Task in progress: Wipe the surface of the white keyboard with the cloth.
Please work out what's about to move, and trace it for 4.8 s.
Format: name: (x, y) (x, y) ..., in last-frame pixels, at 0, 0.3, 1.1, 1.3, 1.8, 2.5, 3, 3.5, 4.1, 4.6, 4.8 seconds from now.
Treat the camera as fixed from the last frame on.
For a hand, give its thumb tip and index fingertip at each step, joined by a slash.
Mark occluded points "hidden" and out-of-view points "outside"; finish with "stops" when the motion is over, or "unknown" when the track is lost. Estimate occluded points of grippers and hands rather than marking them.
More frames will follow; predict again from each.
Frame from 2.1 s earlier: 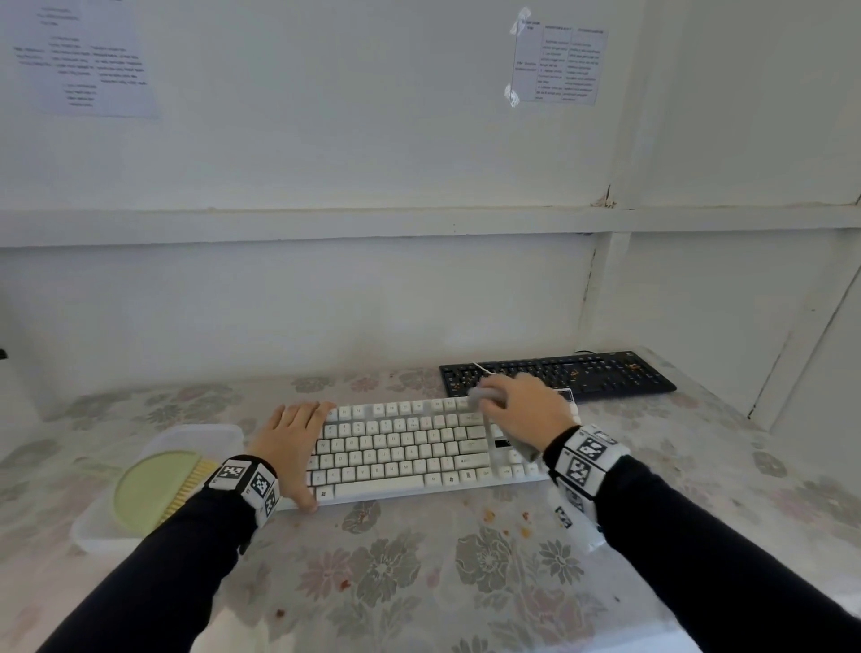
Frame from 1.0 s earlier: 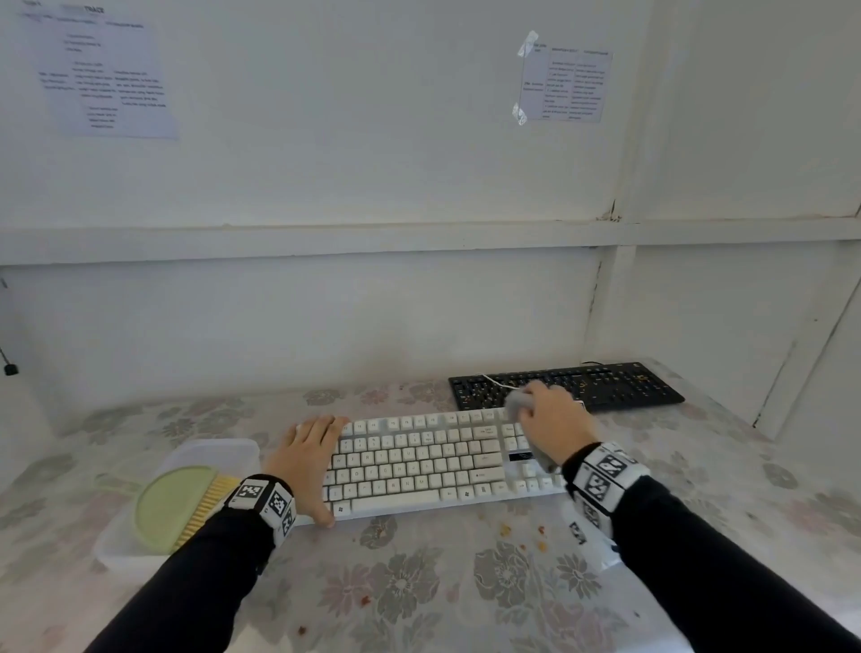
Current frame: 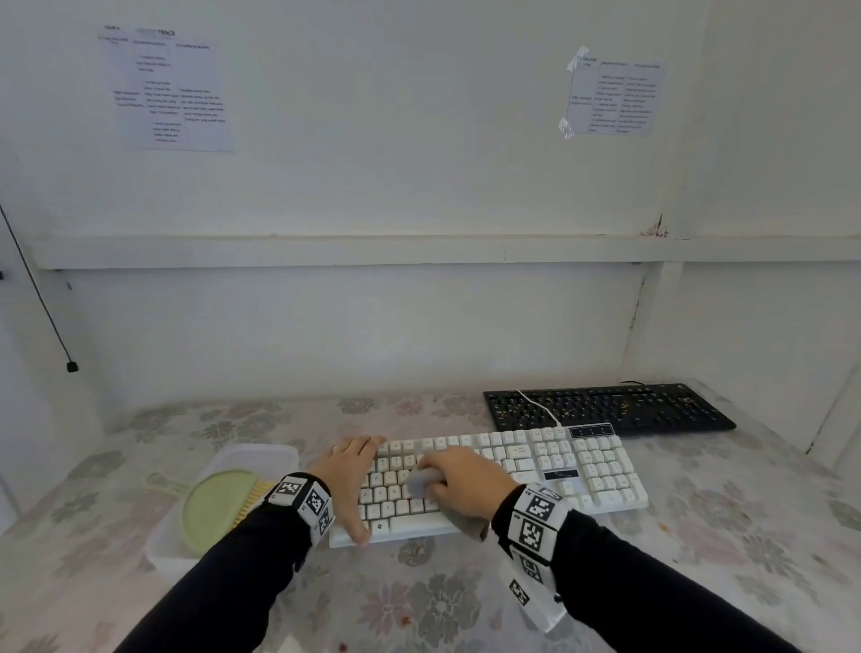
grey cloth: (426, 482) (424, 480) (373, 465) (353, 468) (400, 489) (271, 453) (240, 535) (242, 483) (255, 498) stops
left hand: (373, 535)/(383, 434) (369, 537)/(384, 442) (370, 544)/(351, 462) (357, 554)/(342, 474) (340, 553)/(344, 483) (179, 470)/(166, 453) (190, 564)/(195, 504) (195, 561)/(210, 502) (175, 502)/(105, 481) (387, 496)/(340, 454) (405, 545)/(343, 476)
right hand: (423, 480)/(416, 471) (425, 475)/(421, 465) (375, 460)/(371, 457) (362, 466)/(349, 454) (408, 484)/(394, 478) (267, 447)/(273, 426) (239, 491)/(255, 473) (221, 507)/(246, 479) (321, 489)/(331, 465) (530, 512)/(549, 439) unknown

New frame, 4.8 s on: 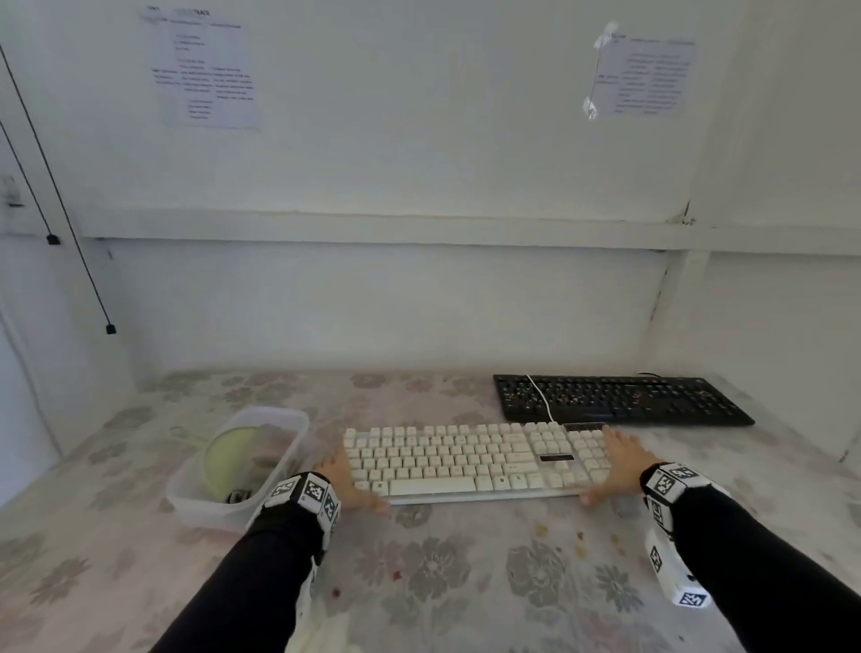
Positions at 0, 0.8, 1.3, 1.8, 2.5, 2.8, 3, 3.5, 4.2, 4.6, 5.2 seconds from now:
white keyboard: (479, 462) (485, 460) (438, 375) (316, 344) (329, 383) (350, 392) (359, 396) (370, 396) stops
left hand: (404, 508)/(350, 443) (379, 515)/(350, 449) (316, 406)/(283, 339) (189, 362)/(166, 312) (229, 394)/(218, 354) (248, 407)/(244, 367) (255, 412)/(262, 381) (261, 417)/(276, 385) (266, 416)/(273, 388) (258, 419)/(268, 383) (241, 385)/(242, 366)

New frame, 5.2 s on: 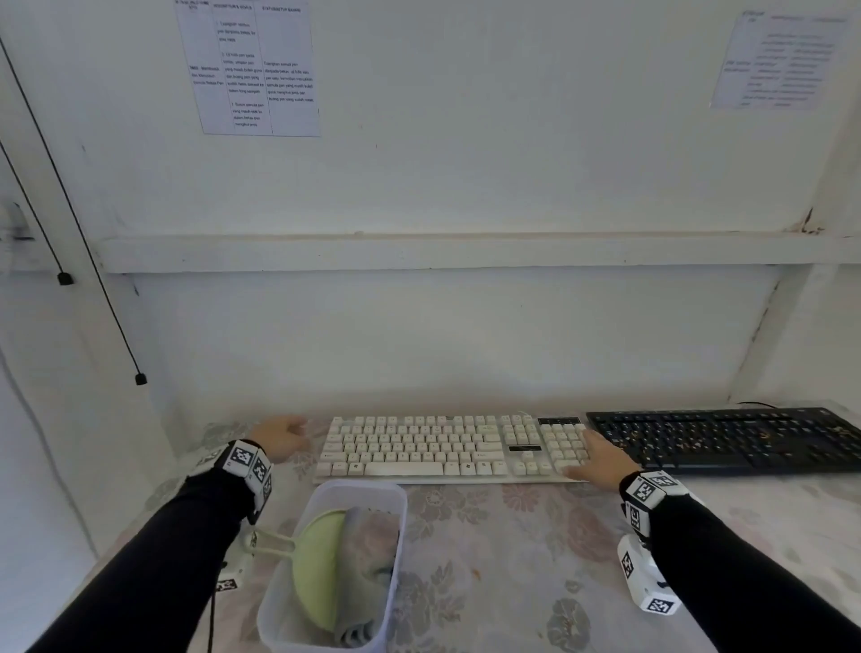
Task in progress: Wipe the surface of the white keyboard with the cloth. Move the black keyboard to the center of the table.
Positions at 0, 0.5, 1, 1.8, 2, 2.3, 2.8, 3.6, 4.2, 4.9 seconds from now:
black keyboard: (733, 440) (733, 440) (733, 440) (733, 440) (733, 440) (715, 443) (714, 444) (710, 454) (682, 541) (687, 558)
left hand: (305, 445)/(300, 419) (333, 391)/(323, 369) (549, 448)/(535, 436) (625, 433)/(651, 444) (634, 430)/(641, 436) (645, 449)/(617, 430) (674, 481)/(599, 412) (653, 501)/(568, 430) (642, 642)/(520, 531) (625, 647)/(522, 542)
right hand: (565, 470)/(574, 438) (607, 461)/(610, 439) (673, 475)/(667, 455) (775, 447)/(767, 436) (815, 443)/(809, 433) (843, 472)/(852, 428) unknown

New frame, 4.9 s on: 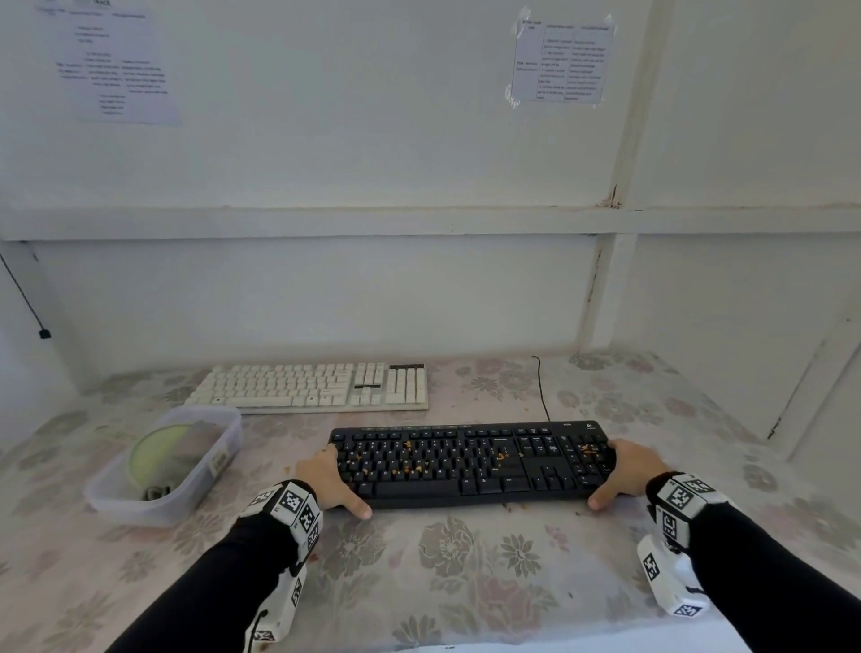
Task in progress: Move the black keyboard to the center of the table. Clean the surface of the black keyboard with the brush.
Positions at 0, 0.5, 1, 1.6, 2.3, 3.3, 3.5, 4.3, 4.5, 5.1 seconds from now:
black keyboard: (472, 463) (473, 461) (470, 461) (497, 460) (497, 460) (497, 460) (497, 460) (476, 464) (475, 460) (479, 454)
green brush with yellow bristles: (153, 455) (153, 455) (153, 455) (153, 455) (165, 451) (278, 358) (347, 395) (437, 417) (434, 411) (397, 379)
left hand: (375, 509)/(334, 450) (378, 514)/(336, 451) (363, 509)/(333, 456) (140, 448)/(121, 420) (115, 464)/(113, 472) (139, 426)/(148, 440) (191, 394)/(184, 380) (340, 426)/(338, 428) (340, 415)/(336, 424) (335, 396)/(345, 409)

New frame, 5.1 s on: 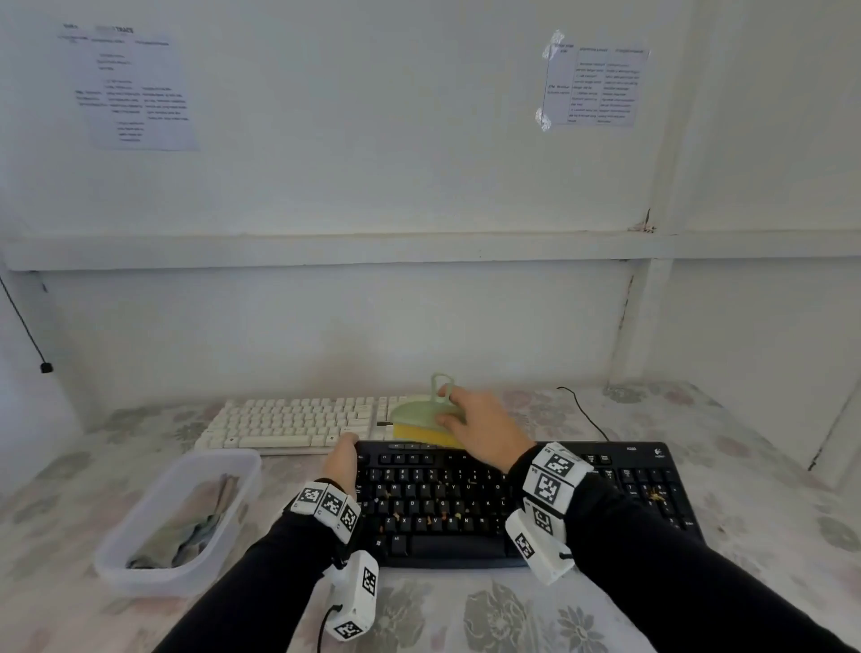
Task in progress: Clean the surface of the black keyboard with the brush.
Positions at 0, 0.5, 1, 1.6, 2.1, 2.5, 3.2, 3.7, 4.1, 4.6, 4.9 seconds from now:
green brush with yellow bristles: (428, 420) (463, 437) (388, 438) (420, 425) (442, 449) (568, 449) (488, 446) (645, 450) (522, 415) (382, 470) (439, 472)
left hand: (361, 439)/(371, 453) (357, 438)/(363, 451) (346, 437)/(357, 443) (348, 442)/(362, 449) (343, 442)/(354, 444) (343, 441)/(353, 443) (341, 442)/(350, 445) (342, 441)/(347, 445) (343, 439)/(351, 439) stops
right hand: (436, 411)/(432, 394) (483, 430)/(473, 415) (409, 431)/(401, 412) (435, 419)/(431, 407) (462, 443)/(454, 446) (597, 444)/(597, 446) (512, 438)/(498, 437) (686, 451)/(666, 451) (530, 416)/(525, 405) (413, 463)/(407, 459) (470, 468)/(452, 466)

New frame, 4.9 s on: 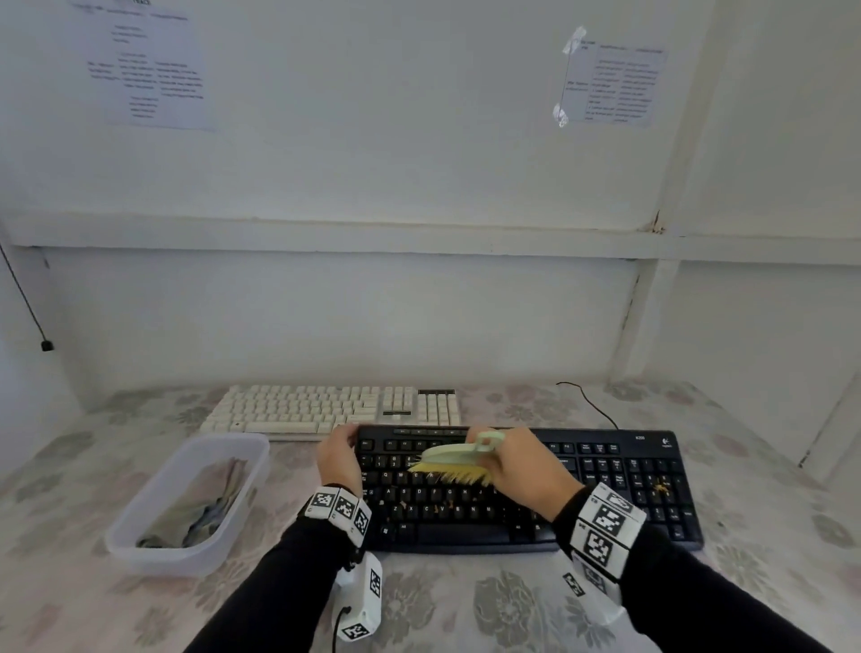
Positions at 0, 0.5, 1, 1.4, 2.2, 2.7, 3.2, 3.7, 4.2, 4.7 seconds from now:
green brush with yellow bristles: (452, 460) (574, 458) (421, 440) (418, 476) (530, 441) (427, 460) (555, 452) (392, 424) (520, 437) (596, 428)
right hand: (483, 457)/(466, 455) (604, 454)/(592, 457) (446, 442)/(426, 425) (448, 466)/(426, 465) (551, 439)/(529, 426) (455, 455)/(418, 442) (588, 452)/(577, 456) (424, 422)/(413, 417) (551, 438)/(524, 427) (628, 437)/(601, 424)

